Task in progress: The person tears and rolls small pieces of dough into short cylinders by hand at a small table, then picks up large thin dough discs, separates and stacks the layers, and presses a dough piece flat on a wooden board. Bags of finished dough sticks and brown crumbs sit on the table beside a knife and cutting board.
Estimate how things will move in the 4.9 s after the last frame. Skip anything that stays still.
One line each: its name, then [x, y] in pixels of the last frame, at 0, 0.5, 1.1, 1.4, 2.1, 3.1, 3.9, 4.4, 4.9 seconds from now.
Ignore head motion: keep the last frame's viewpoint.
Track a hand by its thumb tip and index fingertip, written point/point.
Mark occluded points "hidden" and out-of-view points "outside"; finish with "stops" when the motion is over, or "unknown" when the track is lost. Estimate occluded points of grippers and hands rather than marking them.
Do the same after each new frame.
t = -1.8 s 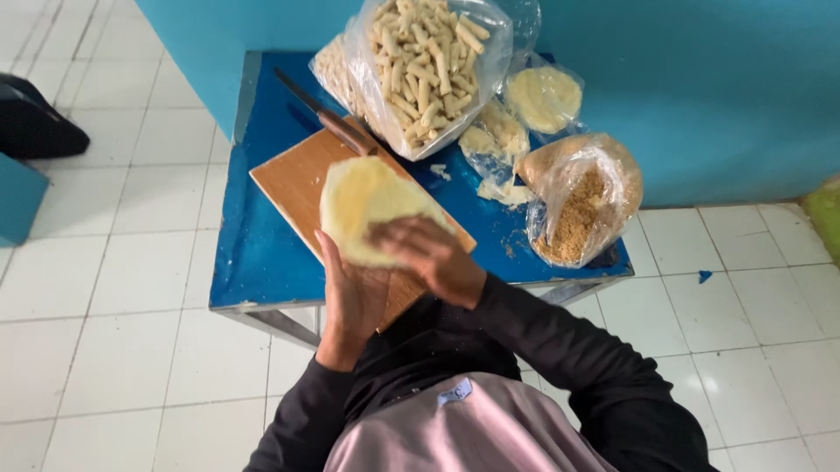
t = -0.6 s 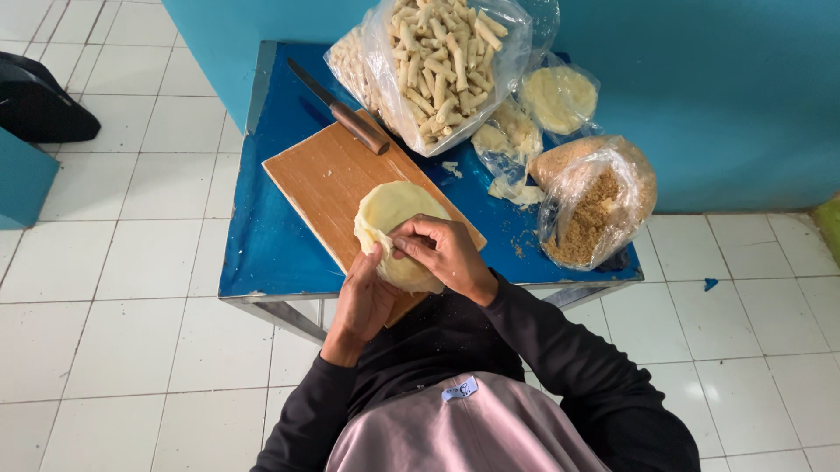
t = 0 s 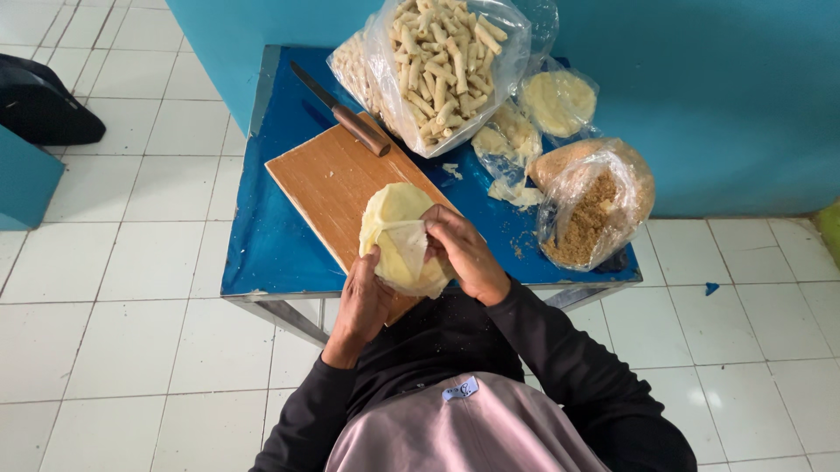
stack of thin yellow dough discs: [404, 239] [408, 250] [353, 264] [332, 268] [262, 257] [400, 213] [449, 237] [449, 241] [454, 242]
thin round dough sheet: [408, 248] [428, 239] [429, 257] [436, 251] [408, 235] [392, 238] stops
left hand: [370, 252]/[396, 242] [372, 244]/[388, 222] [296, 239]/[313, 230] [271, 248]/[292, 234] [199, 264]/[228, 233] [359, 223]/[390, 204] [443, 250]/[447, 219] [445, 257]/[448, 221] [441, 256]/[438, 211]
right hand: [426, 223]/[419, 230] [431, 213]/[425, 212] [469, 249]/[444, 253] [491, 243]/[469, 239] [420, 281]/[396, 251] [408, 254]/[407, 236] [455, 240]/[449, 234] [450, 244]/[452, 247] [493, 213]/[479, 214]

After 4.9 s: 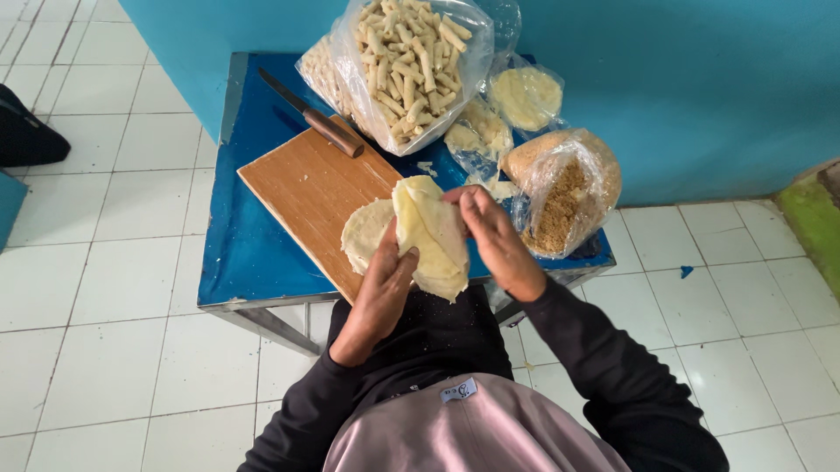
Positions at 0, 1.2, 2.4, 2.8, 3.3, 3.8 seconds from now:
stack of thin yellow dough discs: [428, 236] [378, 281] [248, 260] [284, 245] [325, 232] [386, 233]
thin round dough sheet: [442, 229] [441, 261] [362, 223] stops
left hand: [416, 250]/[411, 206] [333, 284]/[354, 244] [184, 284]/[219, 239] [202, 269]/[254, 221] [260, 249]/[303, 212] [350, 238]/[375, 214]
right hand: [464, 204]/[451, 207] [475, 253]/[461, 248] [409, 266]/[390, 244] [412, 212]/[422, 210] [417, 201]/[417, 190] [400, 244]/[398, 240]

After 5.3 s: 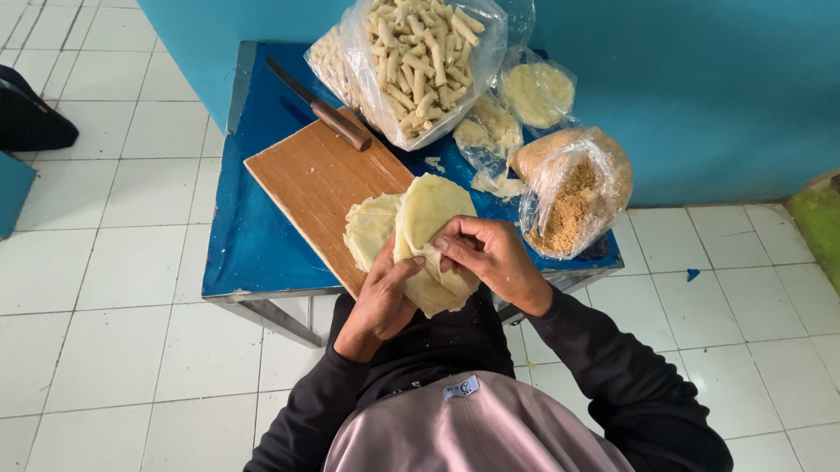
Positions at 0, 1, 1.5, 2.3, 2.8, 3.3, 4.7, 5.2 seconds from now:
stack of thin yellow dough discs: [436, 243] [425, 224] [422, 224] [425, 224] [421, 223] [424, 223] [417, 214] [411, 214]
left hand: [419, 262]/[426, 219] [406, 232]/[412, 199] [410, 235]/[411, 195] [402, 233]/[414, 205] [403, 233]/[414, 205] [409, 236]/[416, 199] [391, 220]/[397, 193] [377, 211]/[390, 191]
right hand: [439, 242]/[437, 250] [423, 220]/[425, 225] [417, 222]/[419, 214] [419, 222]/[420, 224] [409, 223]/[418, 213] [415, 223]/[419, 222] [471, 179]/[460, 175] [473, 185]/[460, 175]

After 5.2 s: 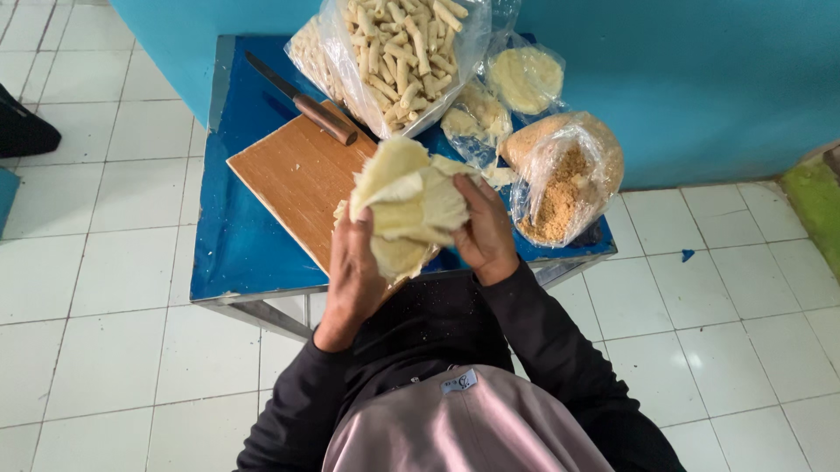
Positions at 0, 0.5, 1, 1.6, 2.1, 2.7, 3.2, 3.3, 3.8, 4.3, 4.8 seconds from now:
stack of thin yellow dough discs: [396, 210] [350, 205] [285, 205] [249, 214] [312, 208] [376, 213] [388, 219] [385, 220] [388, 219] [400, 232] [389, 228]
thin round dough sheet: [440, 199] [436, 208] [456, 198] [378, 230] [345, 226] [345, 226] [345, 226] [345, 226] [345, 226] [345, 226] hidden
thin round dough sheet: hidden hidden hidden hidden hidden [373, 202] [394, 209] [403, 207] [403, 209] [404, 216] [440, 194]
left hand: [360, 208]/[374, 186] [295, 194]/[329, 173] [221, 208]/[251, 174] [182, 224]/[211, 185] [235, 210]/[281, 173] [328, 214]/[364, 190] [379, 241]/[373, 195] [375, 239]/[372, 194] [388, 242]/[380, 186] [400, 234]/[390, 193] [356, 209]/[374, 194]
right hand: [460, 177]/[446, 167] [471, 182]/[447, 187] [489, 173]/[470, 172] [407, 261]/[378, 239] [419, 190]/[407, 183] [373, 230]/[372, 223] [417, 208]/[413, 208] [435, 186]/[429, 190] [392, 212]/[399, 192] [407, 201]/[407, 193] [471, 167]/[457, 159]

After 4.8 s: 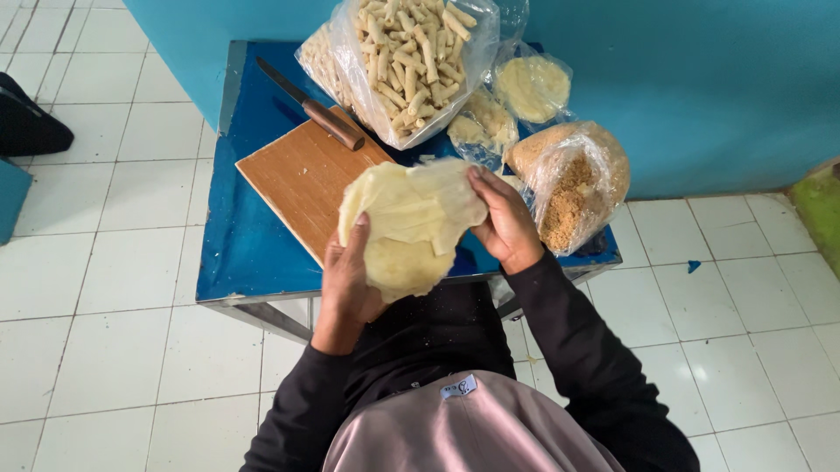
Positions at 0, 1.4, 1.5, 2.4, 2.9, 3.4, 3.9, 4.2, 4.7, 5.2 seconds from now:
stack of thin yellow dough discs: [394, 233] [259, 223] [265, 220] [382, 239] [291, 242] [246, 240] [260, 238] [307, 223] [366, 218] [387, 217]
thin round dough sheet: [445, 201] [385, 233] [386, 233] [365, 229] [350, 226] stops
torn scrap of dough sheet: hidden [245, 210] [249, 209] [406, 180] [437, 170] [361, 249] [378, 252] hidden hidden hidden
left hand: [362, 214]/[380, 199] [192, 222]/[225, 190] [199, 219]/[232, 187] [350, 221]/[366, 209] [249, 237]/[263, 211] [198, 240]/[211, 212] [215, 238]/[228, 209] [242, 223]/[276, 194] [313, 204]/[354, 184] [386, 226]/[375, 184]
right hand: [477, 175]/[463, 166] [399, 269]/[381, 252] [399, 274]/[379, 258] [439, 165]/[425, 169] [450, 161]/[447, 143] [394, 256]/[357, 242] [395, 270]/[377, 258] [401, 248]/[386, 234] [382, 237]/[381, 233] [400, 239]/[397, 231]

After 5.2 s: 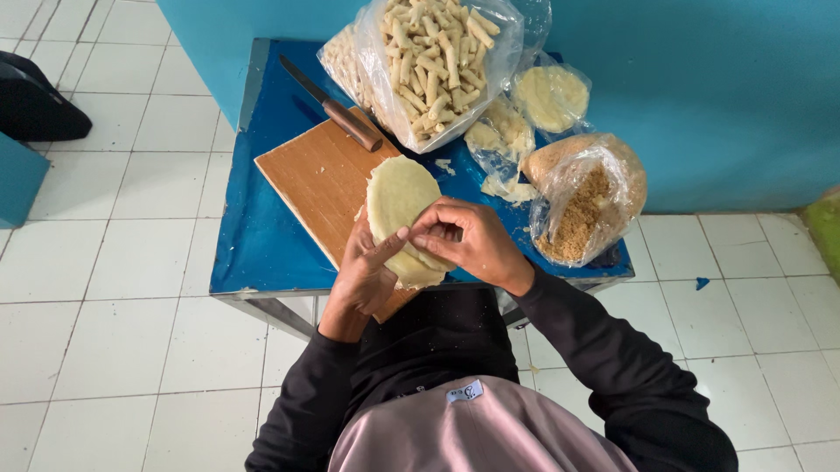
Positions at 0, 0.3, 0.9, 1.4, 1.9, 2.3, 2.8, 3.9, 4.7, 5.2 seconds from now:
stack of thin yellow dough discs: [407, 220] [408, 220] [419, 219] [424, 224] [420, 220] [424, 224] [423, 227] [352, 227] [261, 224] [365, 208]
thin round dough sheet: hidden hidden hidden [423, 213] [442, 221] [445, 215] [452, 226] [458, 235] [402, 237] [403, 274]
left hand: [406, 229]/[396, 187] [405, 229]/[396, 185] [417, 248]/[405, 183] [422, 239]/[412, 186] [414, 250]/[414, 187] [420, 251]/[416, 182] [415, 243]/[414, 181] [307, 230]/[332, 205] [212, 237]/[233, 201] [314, 206]/[350, 179]
right hand: [419, 242]/[416, 234] [419, 244]/[419, 237] [430, 237]/[431, 237] [428, 231]/[427, 235] [471, 192]/[455, 201] [440, 207]/[441, 198] [468, 206]/[456, 191] [508, 219]/[482, 213] [413, 269]/[389, 246] [401, 269]/[394, 236]

